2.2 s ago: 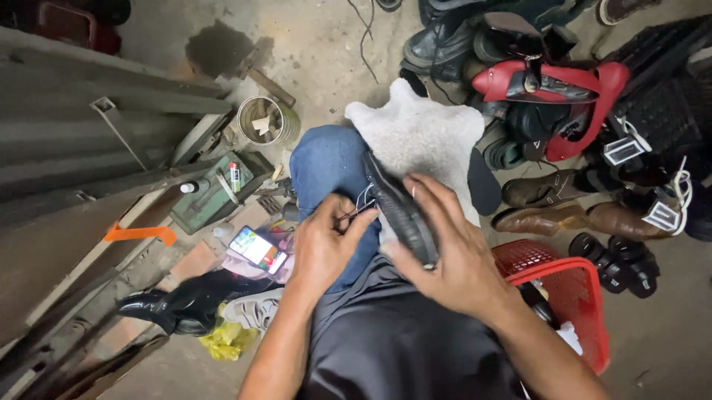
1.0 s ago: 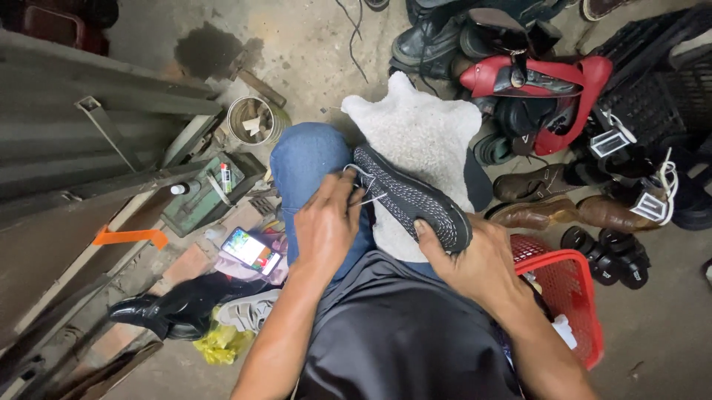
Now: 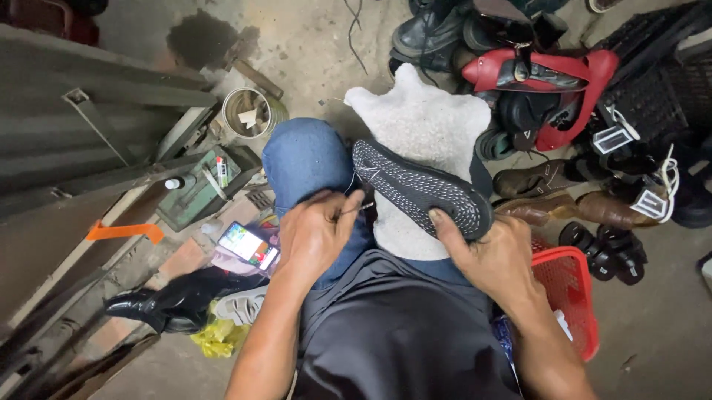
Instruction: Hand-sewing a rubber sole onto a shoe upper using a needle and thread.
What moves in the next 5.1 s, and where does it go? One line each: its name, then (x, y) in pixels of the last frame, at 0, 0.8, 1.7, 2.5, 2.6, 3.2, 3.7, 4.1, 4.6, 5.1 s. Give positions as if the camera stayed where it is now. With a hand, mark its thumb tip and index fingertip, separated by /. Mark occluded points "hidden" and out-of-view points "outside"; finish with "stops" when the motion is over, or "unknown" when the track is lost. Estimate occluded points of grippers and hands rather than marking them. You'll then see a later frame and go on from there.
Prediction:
black rubber sole with white stitching: (422, 190) (407, 194) (366, 207) (406, 201) (408, 198) (449, 186) (457, 189) (457, 189) (444, 200) (390, 197)
stitching awl needle: (356, 208) hidden hidden (367, 215) (368, 214) (363, 195) (388, 192) (389, 192) (380, 191) (346, 184)
white thread: (357, 178) (295, 206) (344, 183) (314, 207) (315, 206) (355, 188) (347, 191) (348, 191) (351, 187) (353, 183)
left hand: (361, 199)/(349, 220) (191, 252)/(191, 269) (339, 198)/(337, 190) (371, 206)/(376, 193) (372, 205)/(377, 192) (355, 211)/(365, 188) (375, 218)/(391, 201) (374, 219)/(393, 202) (369, 206)/(394, 199) (331, 196)/(354, 186)
right hand: (440, 212)/(468, 251) (411, 221)/(439, 240) (375, 188)/(380, 187) (410, 255)/(434, 208) (413, 246)/(434, 215) (458, 207)/(472, 199) (471, 204)/(481, 198) (474, 205)/(482, 200) (448, 232)/(446, 223) (409, 250)/(431, 229)

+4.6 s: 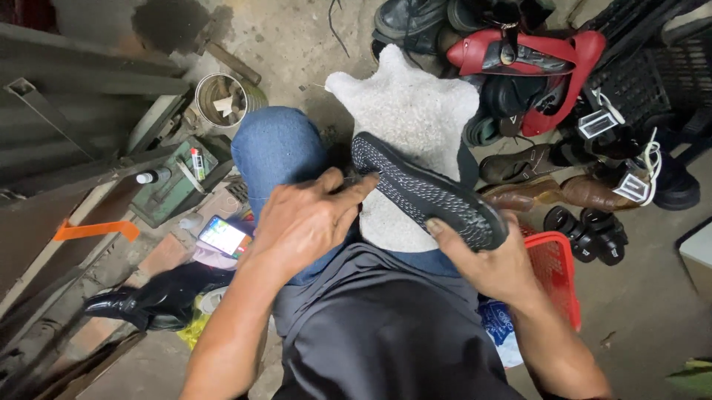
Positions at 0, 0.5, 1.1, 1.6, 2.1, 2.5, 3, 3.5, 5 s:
black rubber sole with white stitching: (428, 192) (371, 191) (332, 205) (345, 207) (344, 200) (327, 208) (383, 192) (391, 190) (345, 202)
stitching awl needle: (362, 183) (326, 176) hidden hidden hidden (277, 214) (319, 203) (349, 226) hidden
white thread: (331, 180) (334, 176) hidden hidden (363, 175) (300, 200) (336, 179) (330, 193) (305, 194)
left hand: (351, 200)/(376, 191) (311, 189)/(335, 178) (309, 181)/(327, 177) (322, 182)/(333, 183) (325, 186)/(309, 196) (299, 221)/(277, 213) (335, 210)/(312, 208) (356, 219)/(348, 217) (234, 220)/(233, 200)
right hand: (433, 226)/(432, 216) (392, 246)/(415, 223) (365, 200)/(366, 201) (361, 177)/(346, 166) (375, 181)/(365, 147) (375, 213)/(368, 222) (389, 222)/(393, 176) (395, 207)/(401, 219) (374, 197)/(381, 162)

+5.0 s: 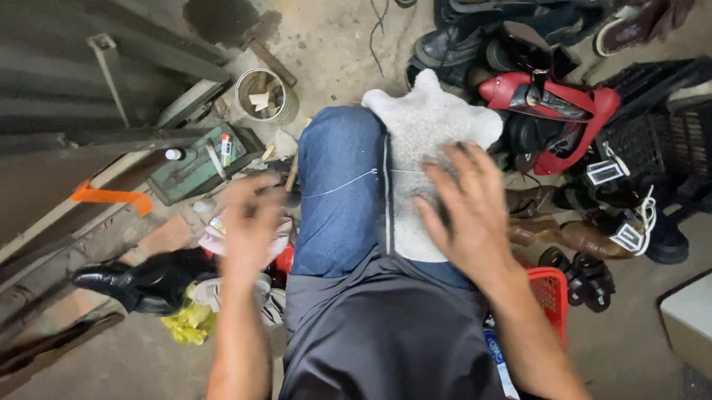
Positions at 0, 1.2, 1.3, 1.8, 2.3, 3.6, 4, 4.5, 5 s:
black rubber sole with white stitching: (388, 194) (429, 195) (428, 196) (471, 190) (472, 190) (408, 203) (384, 208) (381, 208) (370, 203)
stitching awl needle: hidden (391, 217) (392, 217) (387, 182) (424, 185) (384, 186) hidden hidden hidden
white thread: (347, 183) (335, 193) (333, 193) (396, 174) (361, 194) (383, 194) (405, 178) (400, 180) (409, 178)
left hand: (270, 199)/(273, 180) (394, 201)/(401, 189) (395, 200)/(401, 189) (382, 201)/(390, 178) (407, 211)/(423, 197) (361, 192)/(386, 187) (359, 183)/(377, 186) (368, 182)/(374, 184) (341, 184)/(334, 190)
right hand: (415, 194)/(430, 162) (425, 231)/(448, 221) (425, 231)/(445, 225) (497, 195)/(497, 212) (505, 194)/(501, 205) (421, 265)/(433, 207) (421, 192)/(423, 184) (405, 184)/(392, 173) (424, 188)/(417, 163)

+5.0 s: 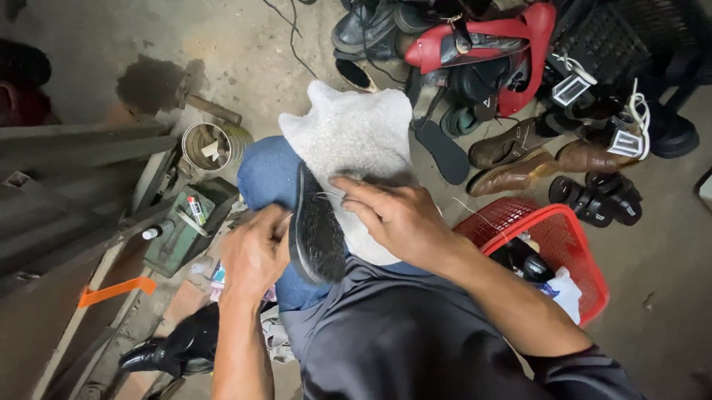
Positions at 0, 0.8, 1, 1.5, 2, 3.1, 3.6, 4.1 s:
black rubber sole with white stitching: (317, 226) (298, 230) (332, 214) (365, 205) (347, 205) (332, 212) (332, 212) (377, 190)
stitching awl needle: hidden (279, 227) (296, 233) (309, 236) (244, 273) (303, 227) (305, 224) (333, 233)
white thread: (332, 196) (296, 212) (310, 204) (316, 210) (289, 227) (302, 202) (292, 213) (279, 222)
left hand: (286, 216)/(282, 224) (291, 232)/(286, 219) (303, 237)/(301, 234) (310, 231)/(300, 243) (254, 269)/(260, 285) (294, 218)/(295, 210) (314, 227)/(311, 213) (339, 223)/(338, 213)
right hand: (350, 200)/(333, 179) (301, 312)/(301, 214) (318, 251)/(322, 192) (355, 229)/(379, 230) (342, 242)/(374, 231) (343, 207)/(330, 185) (366, 289)/(350, 208) (411, 252)/(411, 224)

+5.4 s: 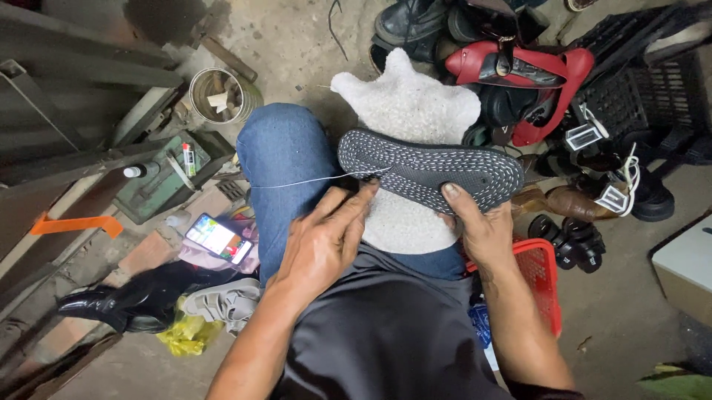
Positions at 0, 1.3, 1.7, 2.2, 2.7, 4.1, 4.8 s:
black rubber sole with white stitching: (431, 172) (348, 204) (343, 206) (342, 210) (351, 205) (395, 188) (350, 203)
stitching awl needle: (373, 182) (327, 185) (323, 198) (317, 212) (312, 225) (359, 196) hidden
white thread: (323, 179) (350, 176) (353, 184) (356, 194) (316, 188) (337, 176) (328, 185)
left hand: (361, 211)/(377, 192) (312, 194)/(330, 189) (327, 188)/(329, 195) (331, 199)/(312, 207) (341, 229)/(306, 211) (345, 187)/(348, 185) outside/(36, 310)
right hand: (448, 183)/(450, 195) (432, 181)/(430, 176) (380, 223)/(375, 225) (368, 202)/(352, 177) (406, 242)/(405, 251) (410, 215)/(431, 241) (518, 159)/(532, 160)

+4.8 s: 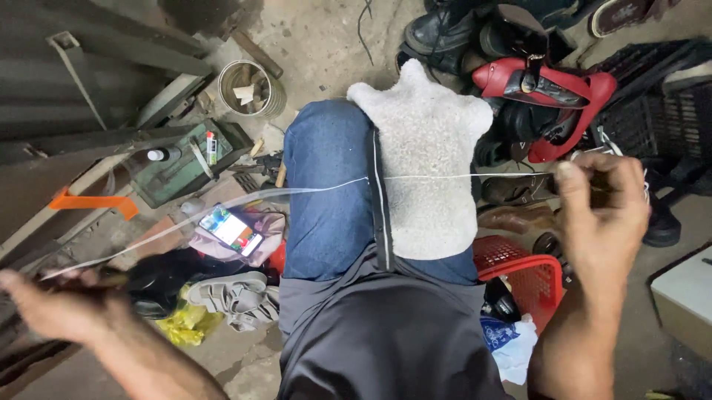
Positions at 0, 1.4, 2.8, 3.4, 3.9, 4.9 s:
black rubber sole with white stitching: (380, 200) (380, 200) (428, 192) (452, 190) (454, 191) (424, 198)
stitching awl needle: hidden (378, 219) (386, 218) (407, 197) (417, 193) (389, 185)
white thread: (362, 180) (331, 199) (330, 200) (341, 206) (366, 190) hidden
left hand: (15, 271)/(56, 279) (385, 206)/(393, 192) (389, 208)/(401, 198) (394, 224)/(408, 200) (391, 218)/(413, 207) (377, 200)/(398, 195)
right hand: (555, 169)/(567, 172) (523, 202)/(512, 240) (449, 241)/(465, 233) (487, 202)/(489, 221) (489, 204)/(490, 221) (425, 237)/(443, 201)

